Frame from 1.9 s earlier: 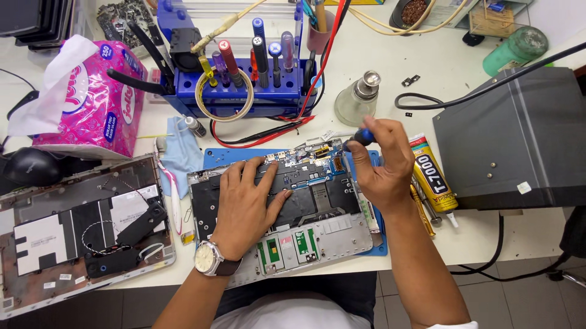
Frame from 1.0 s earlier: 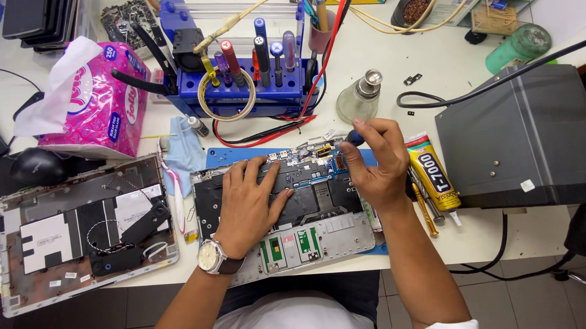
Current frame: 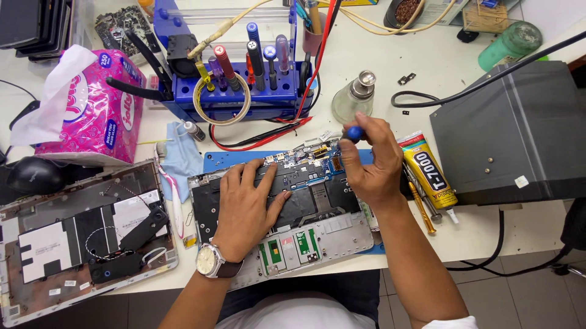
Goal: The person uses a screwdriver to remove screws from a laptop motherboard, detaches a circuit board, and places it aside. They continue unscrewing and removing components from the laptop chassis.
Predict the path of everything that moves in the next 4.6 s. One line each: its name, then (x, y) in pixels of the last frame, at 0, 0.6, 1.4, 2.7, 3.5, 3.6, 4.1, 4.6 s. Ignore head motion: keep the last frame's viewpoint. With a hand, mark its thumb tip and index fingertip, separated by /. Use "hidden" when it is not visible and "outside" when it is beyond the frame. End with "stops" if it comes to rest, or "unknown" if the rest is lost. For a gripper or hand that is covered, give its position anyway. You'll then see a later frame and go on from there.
blue and black screwdriver: (351, 135) (359, 136) (362, 135) (365, 138) (415, 157) (418, 158) (433, 160) (404, 170)
left hand: (288, 192)/(275, 167) (299, 200)/(290, 167) (306, 192)/(302, 162) (307, 188)/(301, 156) (353, 169)/(349, 167) (358, 165)/(354, 163) (351, 164)/(353, 159) (292, 186)/(288, 164)
right hand: (341, 142)/(353, 115) (353, 135)/(357, 110) (355, 142)/(350, 112) (363, 137)/(358, 107) (405, 157)/(421, 130) (411, 157)/(428, 133) (430, 159)/(449, 140) (397, 168)/(416, 169)

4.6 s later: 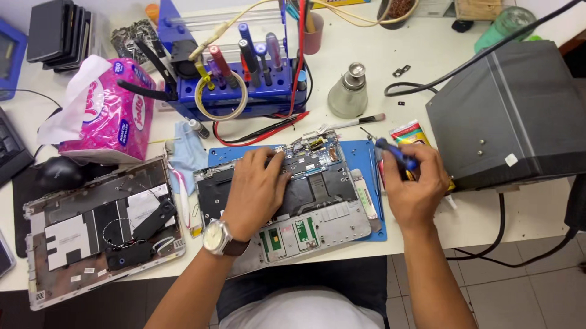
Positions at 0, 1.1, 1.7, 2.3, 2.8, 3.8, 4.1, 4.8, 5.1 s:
blue and black screwdriver: (392, 152) hidden hidden hidden hidden (365, 179) stops
blue laptop motherboard: (299, 162) (299, 162) (265, 161) (262, 163) (264, 159) (184, 195) (194, 187) (217, 184) (216, 184)
left hand: (288, 174)/(284, 153) (269, 185)/(254, 155) (270, 184)/(257, 159) (271, 190)/(256, 157) (266, 187)/(252, 151) (170, 182)/(173, 162) (198, 192)/(191, 166) (224, 192)/(217, 172) (222, 191)/(219, 173)
right hand: (387, 151)/(404, 151) (324, 168)/(339, 151) (331, 162)/(339, 155) (334, 162)/(342, 157) (335, 162)/(341, 155) (299, 216)/(293, 203) (303, 197)/(286, 198) (315, 191)/(296, 192) (315, 194)/(295, 191)

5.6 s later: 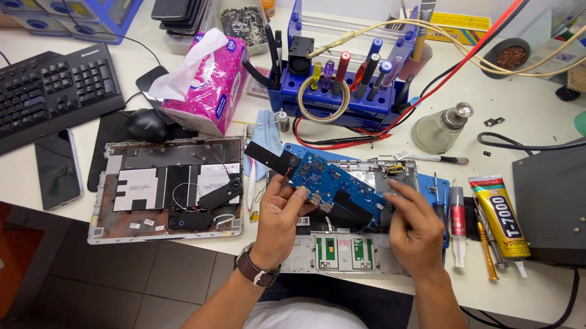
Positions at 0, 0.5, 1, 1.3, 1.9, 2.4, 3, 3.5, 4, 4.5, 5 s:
blue laptop motherboard: (328, 184) (332, 190) (323, 186) (320, 187) (324, 185) (315, 182) (271, 170) (215, 176) (203, 190) stops
left hand: (303, 188)/(300, 175) (335, 214)/(324, 179) (336, 213)/(328, 186) (338, 210)/(331, 188) (338, 210)/(335, 179) (312, 198)/(312, 177) (245, 211)/(254, 192) (264, 259)/(264, 236) (290, 270)/(285, 252) (309, 255)/(306, 223) (301, 226)/(305, 204)
right hand: (395, 212)/(378, 196) (312, 210)/(327, 181) (325, 197)/(321, 191) (329, 193)/(325, 190) (336, 186)/(329, 183) (323, 215)/(324, 189) (303, 192)/(298, 170) (241, 186)/(230, 165) (228, 202)/(221, 181) (340, 200)/(337, 191) (385, 204)/(390, 197)

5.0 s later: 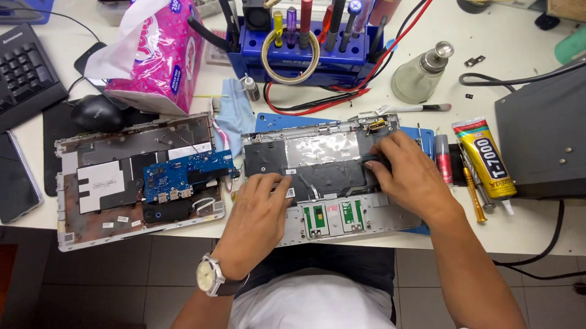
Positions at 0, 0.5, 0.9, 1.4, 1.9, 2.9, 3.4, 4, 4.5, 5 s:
left hand: (286, 200)/(288, 176) (311, 202)/(311, 196) (317, 213)/(310, 208) (312, 252)/(313, 192) (306, 248)/(313, 192) (318, 250)/(317, 187) (335, 178)/(330, 139) (348, 156)/(339, 125) (312, 173)/(283, 138) (312, 157)/(282, 127)
right hand: (371, 164)/(375, 156) (381, 166)/(375, 158) (377, 173)/(375, 158) (346, 246)/(337, 199) (348, 241)/(338, 193) (349, 240)/(337, 187) (351, 231)/(345, 181) (384, 170)/(406, 139) (374, 171)/(393, 133) (371, 169)/(398, 130)

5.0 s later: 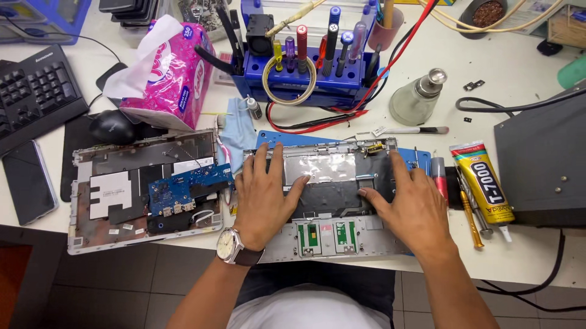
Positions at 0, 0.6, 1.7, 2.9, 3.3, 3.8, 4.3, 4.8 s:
blue and black screwdriver: (416, 160) (422, 184) (422, 190) (403, 186) (428, 171) (463, 123) (420, 129) (400, 122)
left hand: (307, 176)/(280, 145) (331, 188)/(307, 150) (409, 163)/(414, 153) (380, 159)/(392, 152) (373, 171)/(380, 155) (384, 185)/(382, 150) (387, 211)/(381, 167) (385, 213)/(382, 169)
right hand: (365, 190)/(393, 152) (420, 185)/(428, 178) (429, 198)/(430, 185) (406, 195)/(408, 178) (437, 181)/(431, 168) (462, 123)/(482, 112) (408, 126)/(428, 104) (388, 117)/(401, 93)

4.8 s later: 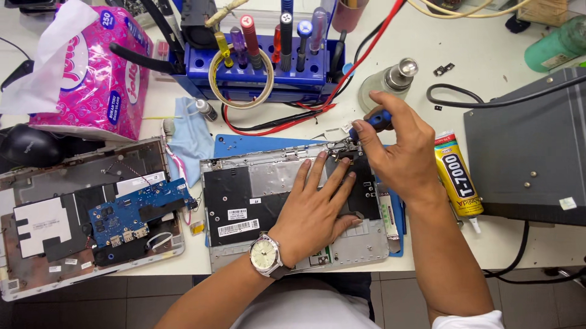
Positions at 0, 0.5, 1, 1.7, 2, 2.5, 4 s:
blue and black screwdriver: (371, 123) (361, 129) (350, 129) (352, 130) (356, 126) (352, 132) (350, 126)
left hand: (360, 221)/(354, 173) (359, 219)/(351, 172) (358, 221)/(350, 174) (348, 172)/(338, 171) (338, 152)/(331, 143) (339, 146)/(339, 143) (344, 146)/(339, 146)
right hand: (359, 122)/(372, 95) (350, 131)/(358, 107) (332, 126)/(342, 95) (338, 127)/(351, 103) (352, 126)/(360, 99) (342, 131)/(355, 109) (348, 130)/(355, 104)

